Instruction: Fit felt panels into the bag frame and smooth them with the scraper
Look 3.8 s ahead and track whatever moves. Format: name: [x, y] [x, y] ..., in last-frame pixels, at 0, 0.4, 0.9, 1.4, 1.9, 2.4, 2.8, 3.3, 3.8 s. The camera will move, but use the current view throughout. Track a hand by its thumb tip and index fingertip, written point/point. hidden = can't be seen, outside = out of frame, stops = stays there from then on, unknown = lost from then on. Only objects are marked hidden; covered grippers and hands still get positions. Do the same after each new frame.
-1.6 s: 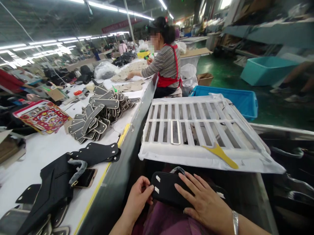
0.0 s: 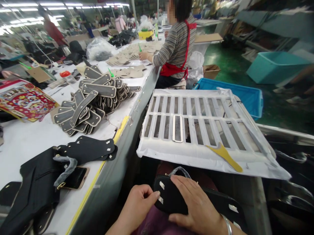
black handbag with wrapped handle: [194, 202] [195, 204] [192, 201] [194, 202] [192, 199] [192, 200] [190, 198] [202, 209] [200, 211]
left hand: [159, 190]/[152, 202] [158, 192]/[151, 204] [158, 189]/[150, 200] [157, 189]/[149, 199] [156, 190]/[148, 197] [159, 184]/[154, 179] [158, 184]/[161, 177] [185, 204]/[184, 181] [196, 211]/[192, 187]
right hand: [171, 217]/[172, 180] [172, 208]/[170, 182] [168, 206]/[168, 180] [168, 206]/[167, 181] [166, 213]/[166, 180] [165, 214]/[165, 179] [161, 206]/[161, 180] [237, 222]/[227, 203] [206, 205]/[204, 195]

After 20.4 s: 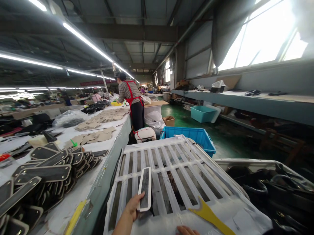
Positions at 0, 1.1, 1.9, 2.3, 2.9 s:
grey felt panel with white border: [145, 189] outside outside outside outside

